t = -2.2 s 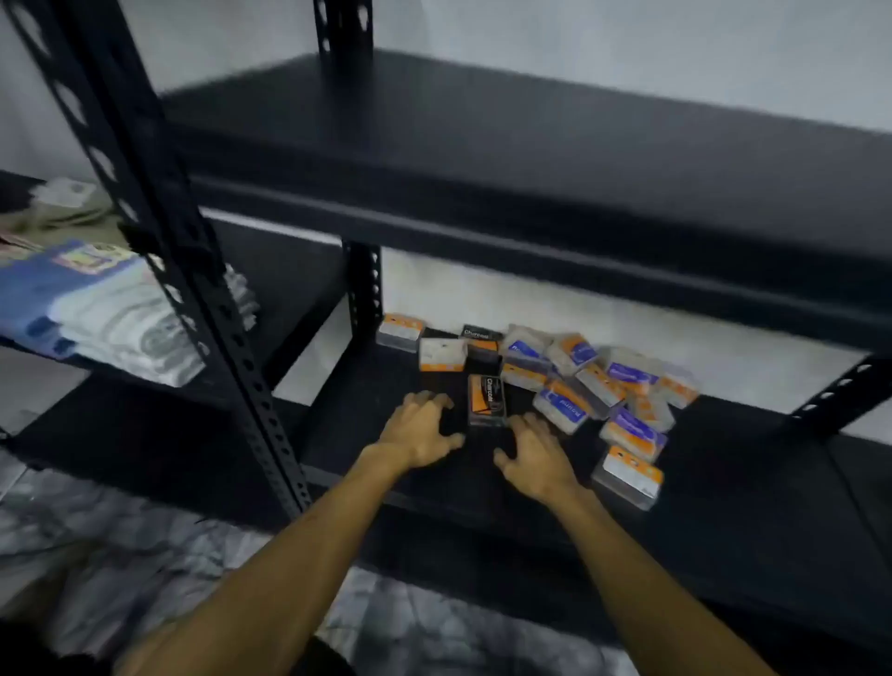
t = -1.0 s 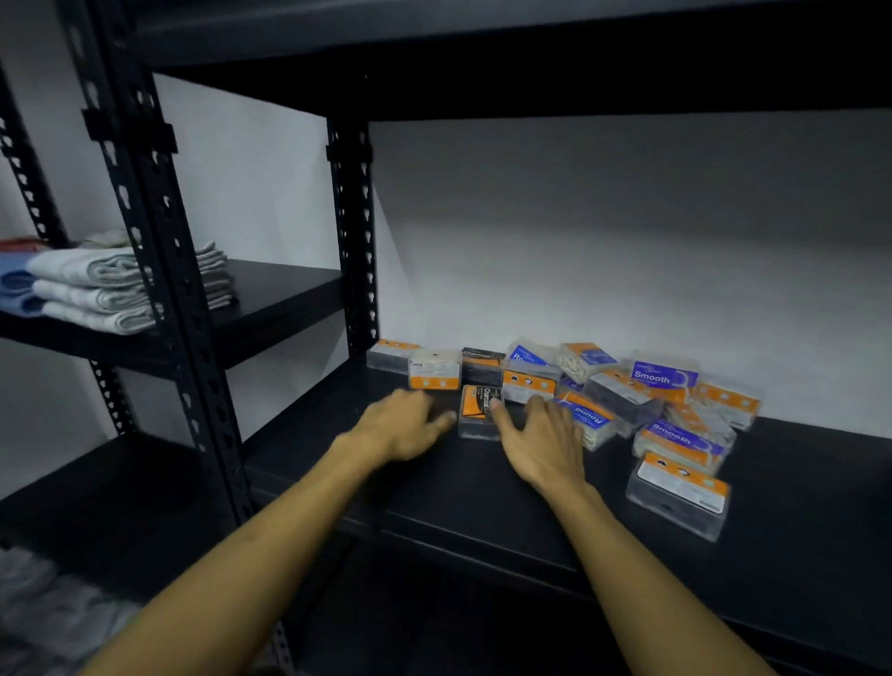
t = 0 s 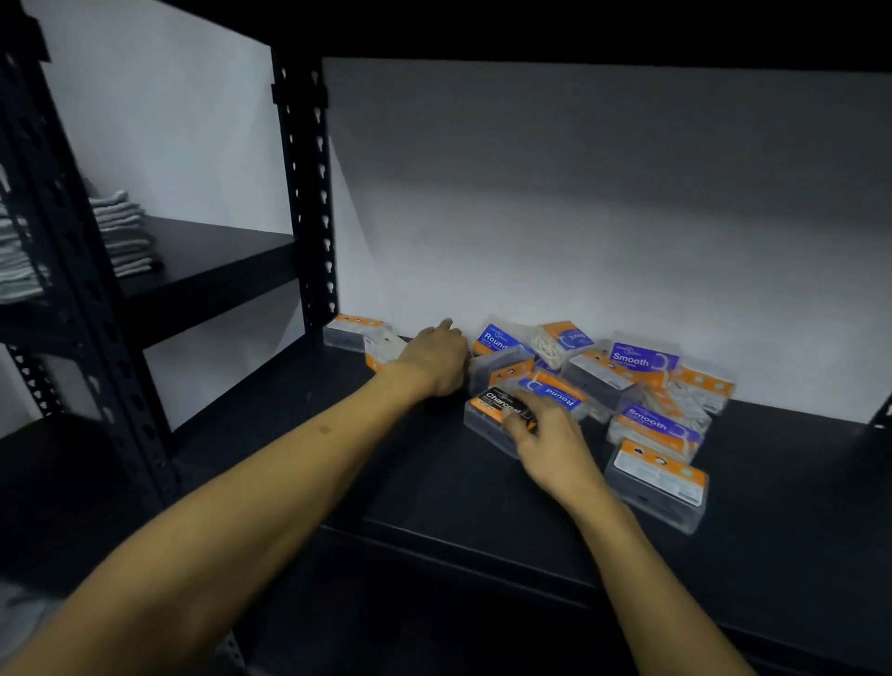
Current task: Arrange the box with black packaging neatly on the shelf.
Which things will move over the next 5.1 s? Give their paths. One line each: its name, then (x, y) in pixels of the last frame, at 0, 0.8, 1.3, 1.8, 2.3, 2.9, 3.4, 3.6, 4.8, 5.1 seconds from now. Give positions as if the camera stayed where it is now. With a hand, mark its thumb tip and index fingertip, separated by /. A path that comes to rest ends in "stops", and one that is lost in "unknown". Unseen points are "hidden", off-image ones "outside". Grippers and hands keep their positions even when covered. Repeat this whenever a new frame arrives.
black Charcoal floss box: (498, 417) (517, 446) (529, 439) (517, 443) (461, 443) (387, 430) (380, 439) (379, 440) (368, 450) (375, 450)
black Charcoal floss box: hidden (425, 415) (430, 422) (433, 425) (360, 423) (308, 420) (305, 424) (303, 424) (297, 431) (295, 428)
left hand: (465, 360)/(460, 354) (441, 424)/(419, 370) (443, 448)/(428, 401) (437, 424)/(415, 400) (354, 438)/(346, 380) (299, 437)/(293, 396) (289, 443)/(289, 395) (288, 445)/(288, 396) (280, 414)/(284, 388) (279, 367)/(279, 369)
right hand: (506, 411)/(513, 388) (515, 450)/(516, 415) (528, 465)/(529, 413) (519, 462)/(530, 428) (461, 464)/(469, 427) (385, 450)/(386, 401) (379, 462)/(387, 426) (376, 463)/(386, 426) (371, 443)/(395, 399) (470, 478)/(489, 454)

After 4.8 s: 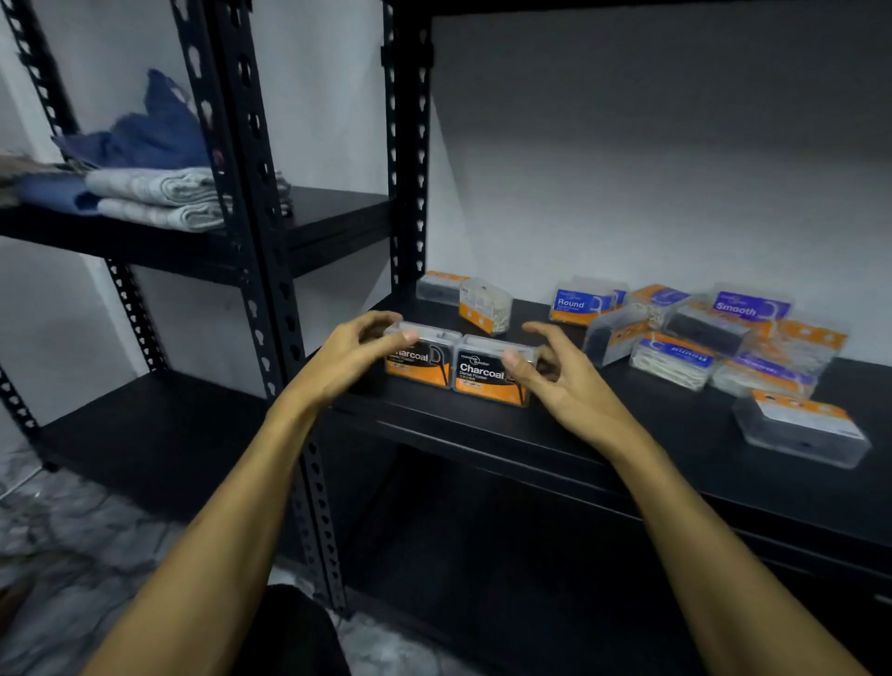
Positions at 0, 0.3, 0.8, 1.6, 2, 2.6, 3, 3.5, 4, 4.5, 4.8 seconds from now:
black Charcoal floss box: (616, 334) (616, 334) (641, 327) (622, 337) (630, 346) (647, 385) (653, 381) (674, 391) (675, 396) (672, 362) (685, 383)
black Charcoal floss box: (707, 328) (707, 328) (707, 328) (713, 324) (746, 378) (747, 411) (757, 404) (758, 405) (769, 416) (776, 418) (791, 420)
left hand: (416, 333)/(408, 318) (420, 289)/(406, 299) (674, 340)/(650, 311) (633, 322)/(611, 292) (650, 373)/(644, 334) (677, 382)/(644, 352) (665, 400)/(657, 347) (699, 415)/(677, 363) (679, 411)/(739, 358) (697, 370)/(702, 307) (703, 386)/(668, 346)
right hand: (507, 355)/(515, 327) (586, 402)/(597, 386) (703, 421)/(708, 411) (720, 340)/(739, 328) (744, 401)/(778, 353) (743, 425)/(763, 386) (796, 377)/(776, 414) (763, 401)/(772, 371) (779, 422)/(776, 377) (787, 419)/(790, 390) (806, 411)/(803, 365)

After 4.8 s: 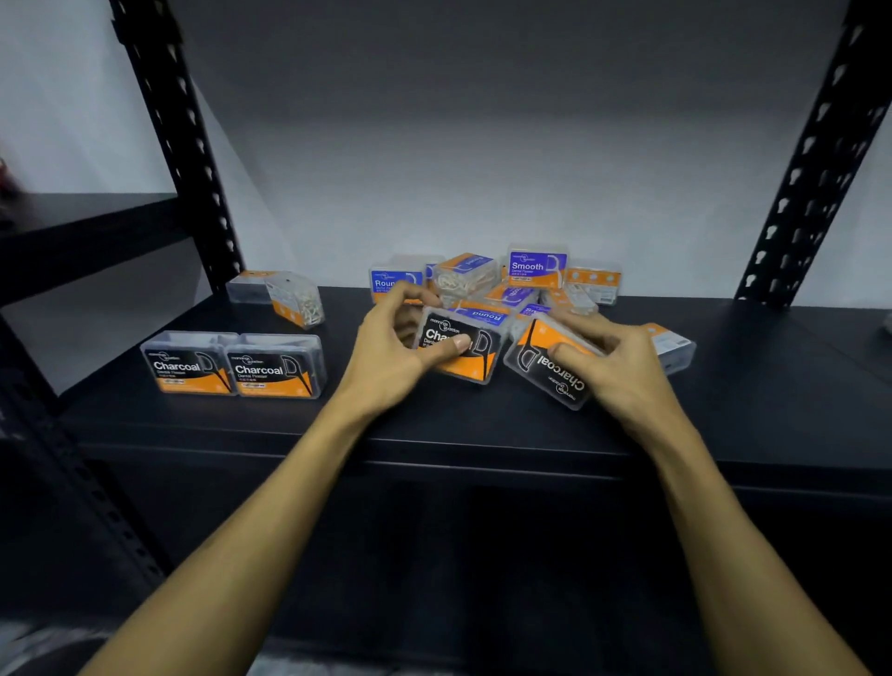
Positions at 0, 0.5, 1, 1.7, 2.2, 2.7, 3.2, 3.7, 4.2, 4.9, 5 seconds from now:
black Charcoal floss box: (459, 344) (455, 352) (454, 359) (410, 349) (283, 324) (227, 325) (222, 326) (222, 329) (225, 330) (220, 330) (217, 329)
black Charcoal floss box: (553, 360) (558, 348) (560, 366) (490, 355) (365, 331) (289, 323) (284, 326) (292, 327) stops
left hand: (466, 345)/(436, 312) (457, 348)/(423, 322) (459, 352)/(462, 325) (424, 326)/(426, 321) (299, 314)/(300, 310) (230, 318)/(251, 320) (137, 265)/(218, 299) (213, 322)/(215, 316) (211, 320)/(223, 320) (215, 325)/(223, 318) (213, 322)/(224, 312)
right hand: (550, 350)/(546, 309) (563, 353)/(566, 304) (552, 378)/(555, 332) (477, 353)/(475, 325) (351, 333)/(347, 309) (285, 289)/(292, 319) (257, 372)/(278, 312) (267, 368)/(282, 314) stops

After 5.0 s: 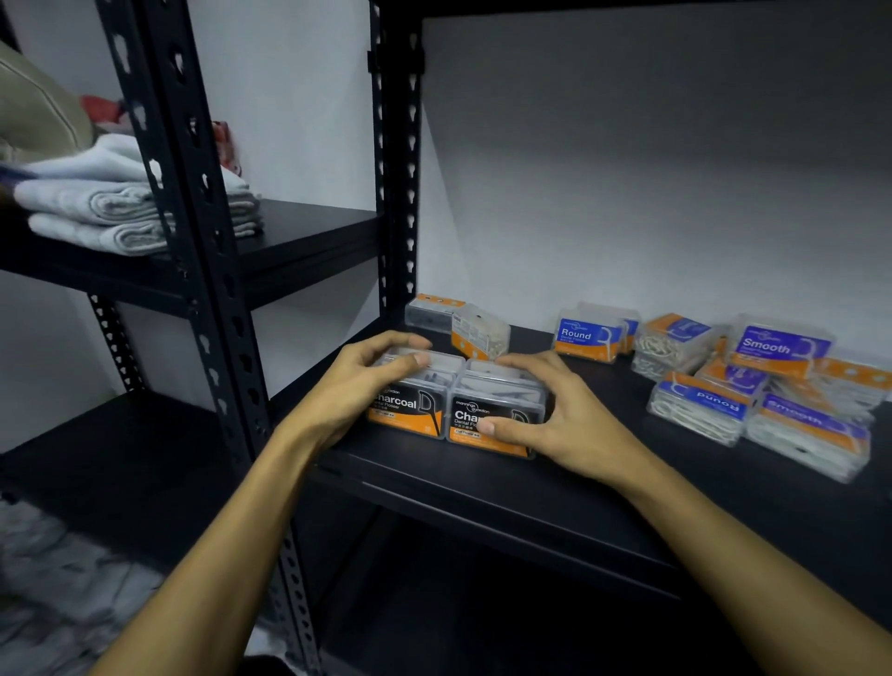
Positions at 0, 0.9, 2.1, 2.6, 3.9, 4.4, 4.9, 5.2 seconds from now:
black Charcoal floss box: (433, 312) (437, 309) (412, 278) (736, 447) (740, 474) (729, 461) (713, 428) (705, 419)
black Charcoal floss box: outside outside outside outside (833, 498) (804, 480) (852, 466) (865, 461)
left hand: (426, 358)/(432, 346) (434, 322)/(421, 283) (430, 299)/(404, 271) (756, 484)/(711, 415) (721, 410)/(678, 450) (758, 482)/(720, 418) (700, 416)/(668, 340) (704, 407)/(663, 360)
right hand: (484, 426)/(494, 358) (549, 375)/(533, 364) (607, 435)/(590, 417) (753, 491)/(740, 475) outside (809, 492)/(814, 436) (863, 476)/outside (885, 474)/outside

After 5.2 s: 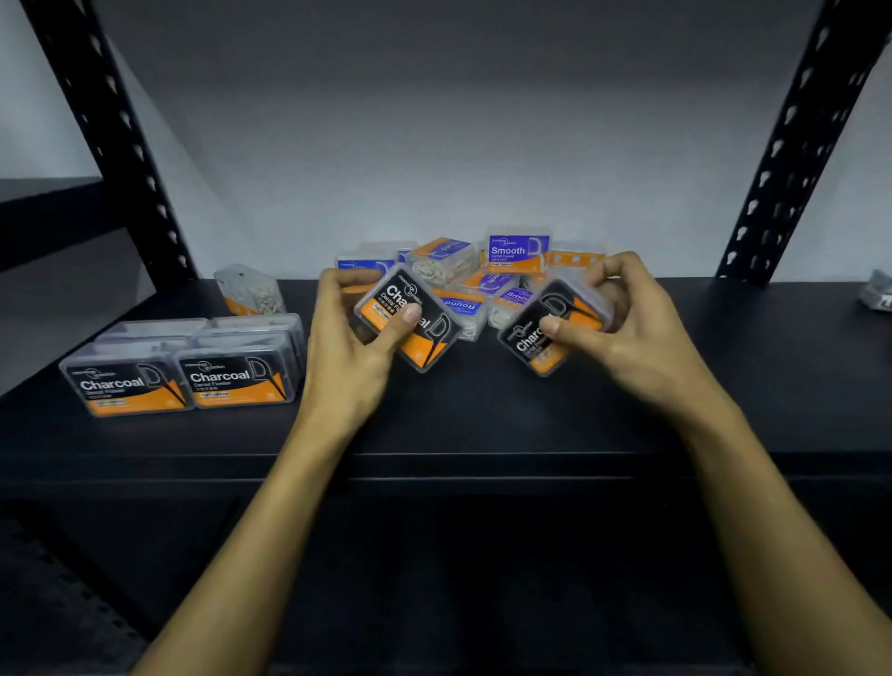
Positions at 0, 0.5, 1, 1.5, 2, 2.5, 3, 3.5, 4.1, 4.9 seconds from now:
black Charcoal floss box: (127, 381) (127, 381) (127, 381) (127, 381) (127, 381) (127, 381) (127, 381) (127, 381) (127, 381) (158, 380)
black Charcoal floss box: (407, 318) (426, 335) (441, 350) (440, 351) (354, 311) (309, 324) (289, 302) (257, 307) (183, 302) (178, 312)
black Charcoal floss box: (555, 323) (541, 343) (542, 354) (513, 354) (428, 325) (377, 312) (379, 313) (335, 312) (258, 303) (266, 309)
clear floss box with blue and orange label: (249, 290) (249, 290) (249, 290) (249, 290) (249, 290) (249, 290) hidden hidden (227, 273) (219, 282)
left hand: (415, 309)/(378, 275) (423, 332)/(415, 291) (450, 353)/(435, 295) (430, 342)/(439, 304) (360, 314)/(373, 282) (331, 311)/(317, 313) (334, 310)/(319, 277) (267, 291)/(290, 285) (188, 292)/(222, 282) (172, 313)/(184, 317)
right hand: (547, 328)/(586, 290) (543, 355)/(566, 318) (524, 357)/(526, 317) (503, 352)/(503, 311) (420, 322)/(425, 284) (368, 307)/(374, 274) (372, 310)/(374, 275) (324, 272)/(320, 277) (244, 271)/(256, 287) (225, 370)/(251, 292)

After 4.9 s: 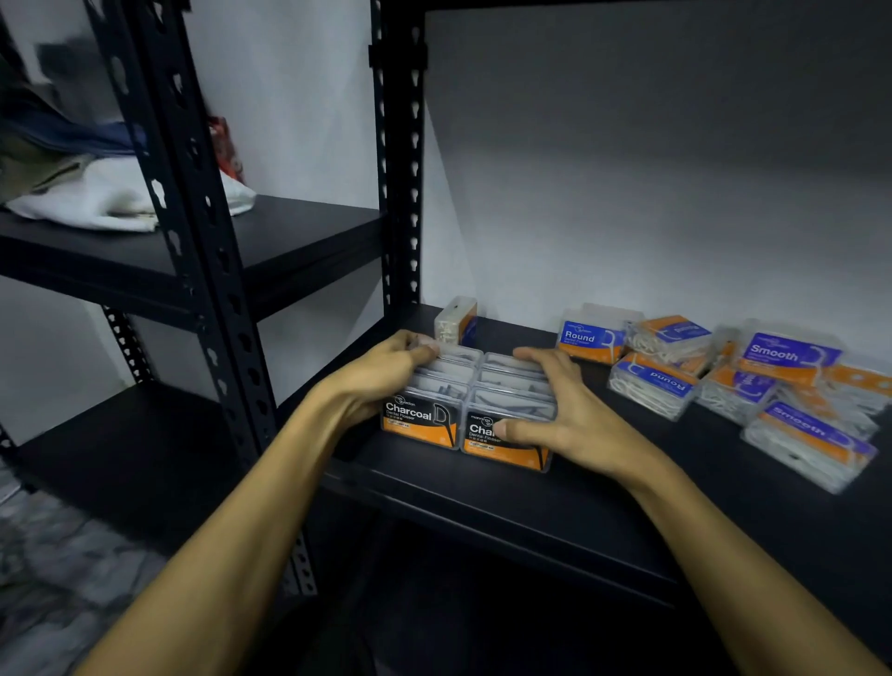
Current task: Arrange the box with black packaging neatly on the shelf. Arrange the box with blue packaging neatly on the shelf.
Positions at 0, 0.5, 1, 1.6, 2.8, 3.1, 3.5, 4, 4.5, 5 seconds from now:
blue Round floss box: (652, 385) (652, 385) (652, 385) (652, 385) (639, 385) (677, 424) (663, 411) (642, 422) (650, 412) (671, 402)
purple-blue Smooth floss box: (810, 443) (810, 443) (810, 443) (810, 443) (810, 443) (810, 443) (810, 443) (826, 447) (832, 469) (863, 488)
left hand: (435, 352)/(436, 353) (426, 351)/(437, 353) (427, 352)/(442, 342) (440, 340)/(443, 330) (700, 441)/(705, 391) (688, 453)/(732, 424) (712, 441)/(668, 394) (680, 420)/(685, 419) (732, 456)/(695, 400) (730, 449)/(737, 392)
right hand: (495, 431)/(509, 351) (495, 430)/(517, 356) (494, 430)/(515, 358) (520, 402)/(527, 345) (738, 484)/(719, 446) (751, 494)/(734, 462) (757, 500)/(740, 474) (804, 509)/(829, 466) (862, 529)/(882, 469) outside

